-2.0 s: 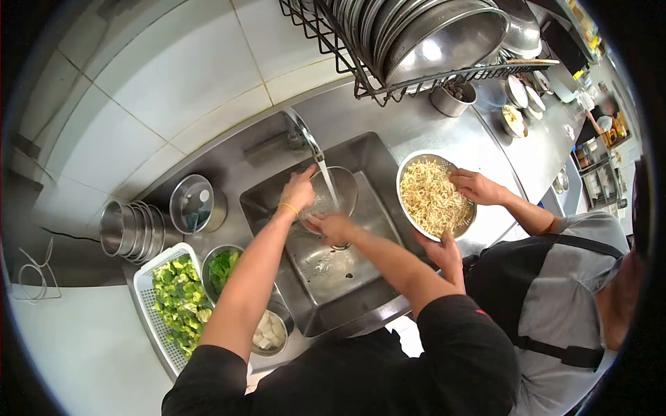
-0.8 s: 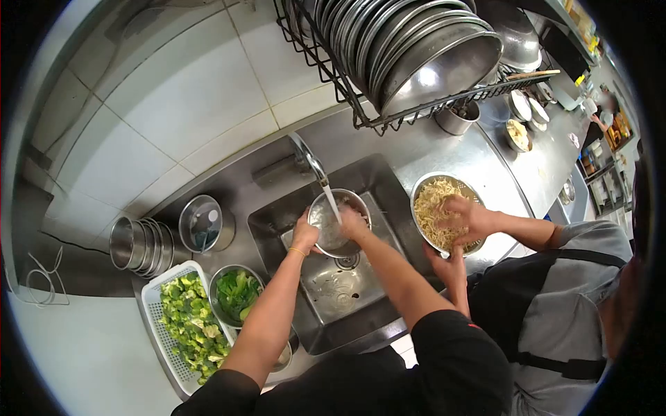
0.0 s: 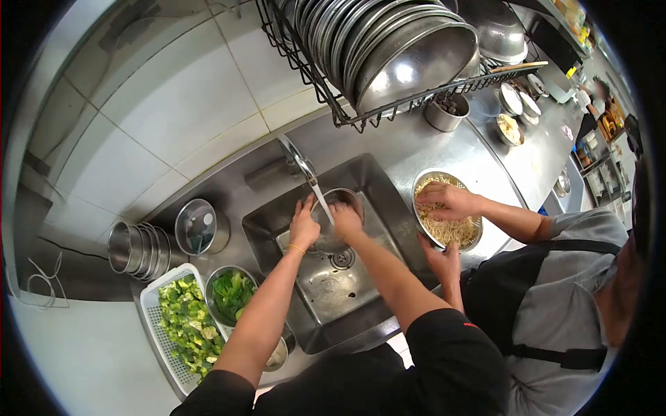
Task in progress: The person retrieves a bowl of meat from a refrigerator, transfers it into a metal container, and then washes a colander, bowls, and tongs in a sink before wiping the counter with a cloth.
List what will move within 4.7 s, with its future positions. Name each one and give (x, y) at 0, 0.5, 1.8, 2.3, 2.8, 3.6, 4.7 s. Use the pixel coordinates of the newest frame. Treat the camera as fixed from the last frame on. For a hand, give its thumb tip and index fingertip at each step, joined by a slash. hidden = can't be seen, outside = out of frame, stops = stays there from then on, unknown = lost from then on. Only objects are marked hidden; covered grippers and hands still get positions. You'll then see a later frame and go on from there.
large steel pot: (335, 219) (302, 217) (331, 216) (324, 212) (320, 234) (326, 218) (333, 227)
left hand: (311, 224)/(310, 194) (298, 234)/(294, 207) (307, 223)/(302, 200) (300, 218)/(293, 192) (309, 209)/(313, 201) (298, 216)/(300, 197) (321, 203)/(316, 215)
right hand: (326, 221)/(325, 208) (325, 231)/(324, 224) (332, 227)/(332, 222) (319, 242)/(325, 226) (340, 225)/(335, 220) (312, 252)/(304, 244) (340, 188)/(338, 197)

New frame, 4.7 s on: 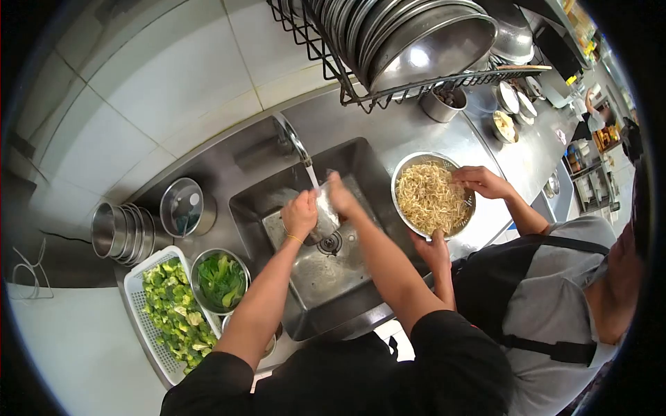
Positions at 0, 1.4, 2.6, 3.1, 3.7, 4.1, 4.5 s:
large steel pot: (324, 211) (301, 201) (304, 257) (148, 279) (83, 279) (83, 292) (83, 292)
stack of small steel pots: (115, 231) (115, 231) (112, 231) (81, 246) (114, 340) (84, 303) (82, 240)
left hand: (313, 186)/(307, 198) (298, 203)/(277, 192) (132, 247)/(109, 243) (100, 270)/(81, 272) (137, 361)/(120, 366) (106, 327)/(92, 334) (101, 261)/(83, 259)
right hand: (332, 172)/(329, 181) (321, 204)/(320, 194) (348, 228)/(337, 226) (232, 237)/(228, 226) (123, 251)/(122, 251) (130, 261)/(124, 249) (202, 323)/(200, 319)

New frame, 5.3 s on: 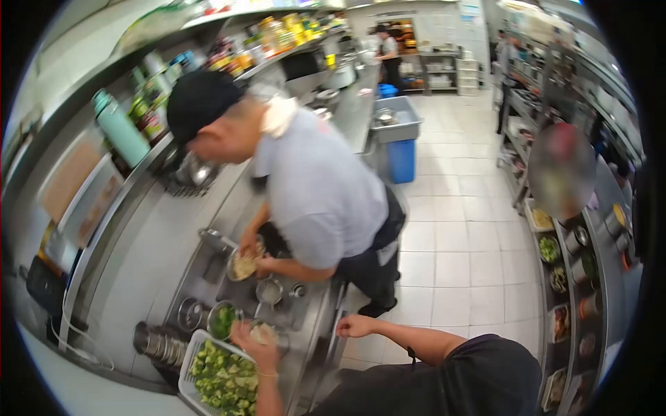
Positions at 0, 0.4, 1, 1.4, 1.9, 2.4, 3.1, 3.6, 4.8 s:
purple cloth: hidden (589, 199) (589, 199) (589, 199) (589, 199) (587, 196) (586, 193) (607, 304) hidden
left hand: (261, 326)/(246, 320) (414, 369)/(411, 363) (483, 336)/(478, 332) (520, 313)/(517, 309) (513, 271)/(509, 270) (505, 273)/(498, 274) (509, 226)/(503, 226) (530, 209)/(529, 209) (554, 313)/(550, 319)
right hand: (338, 332)/(338, 330) (494, 350)/(493, 348) (487, 406)/(487, 407) (540, 348)/(537, 353) (555, 327)/(552, 331) (587, 192)/(590, 190) (581, 191)/(584, 188) (610, 296)/(614, 303) unknown

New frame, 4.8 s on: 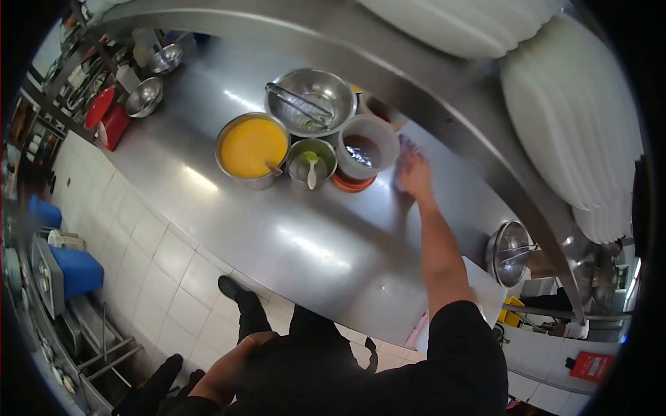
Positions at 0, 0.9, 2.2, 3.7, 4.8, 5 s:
purple cloth: (406, 164) (359, 276) (216, 211) stops
steel pot of yellow sauce: (253, 149) (253, 149) (255, 150) (239, 153) (265, 59) (287, 52)
small steel bowl of yellow liquid: (357, 90) (357, 90) (357, 90) (308, 58) (244, 41) (245, 41)
left hand: (277, 346)/(281, 344) (257, 327)/(258, 325) (150, 246)/(153, 250) (300, 52)/(304, 54) (235, 40)/(239, 43) (234, 39)/(238, 42)
right hand: (402, 165)/(401, 153) (348, 300)/(346, 282) (254, 176)/(256, 178) (242, 179)/(237, 177) (262, 68)/(259, 76) (279, 59)/(280, 64)

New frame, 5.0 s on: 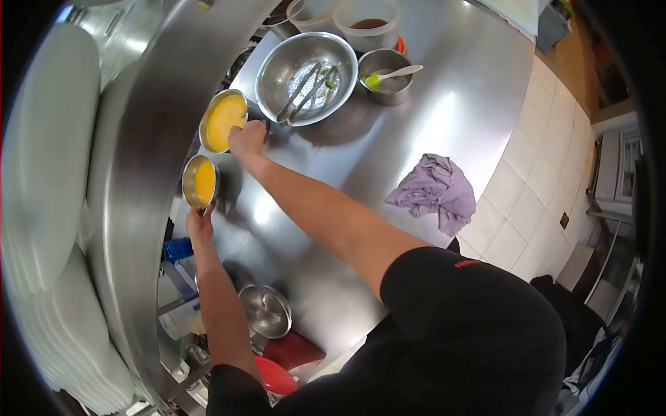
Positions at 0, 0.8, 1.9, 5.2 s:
purple cloth: (435, 192) (435, 192) (426, 185) (487, 26)
steel pot of yellow sauce: (225, 122) (244, 56) hidden (261, 31)
small steel bowl of yellow liquid: (201, 181) (213, 157) (231, 106) (231, 106)
left hand: (195, 200)/(199, 195) (206, 180)/(208, 176) (220, 140)/(221, 142) unknown
right hand: (235, 125)/(240, 127) (237, 67)/(238, 73) (441, 203)/(428, 187) unknown

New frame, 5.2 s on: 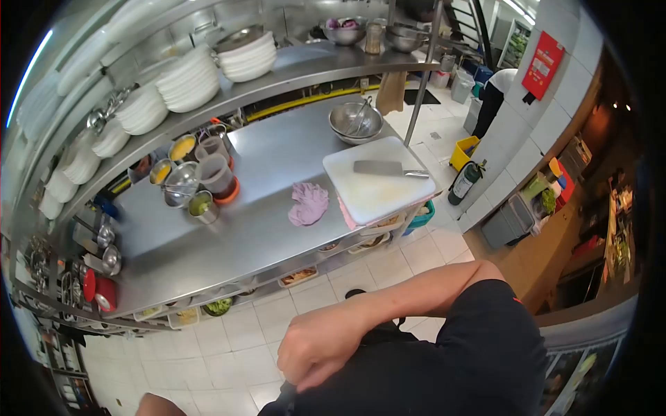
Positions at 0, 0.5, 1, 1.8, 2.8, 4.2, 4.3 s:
steel colander: (355, 121) (355, 121) (355, 121) (351, 110) (319, 119) outside outside
metal tongs: (361, 115) (364, 110) (366, 105) (385, 104) hidden outside outside

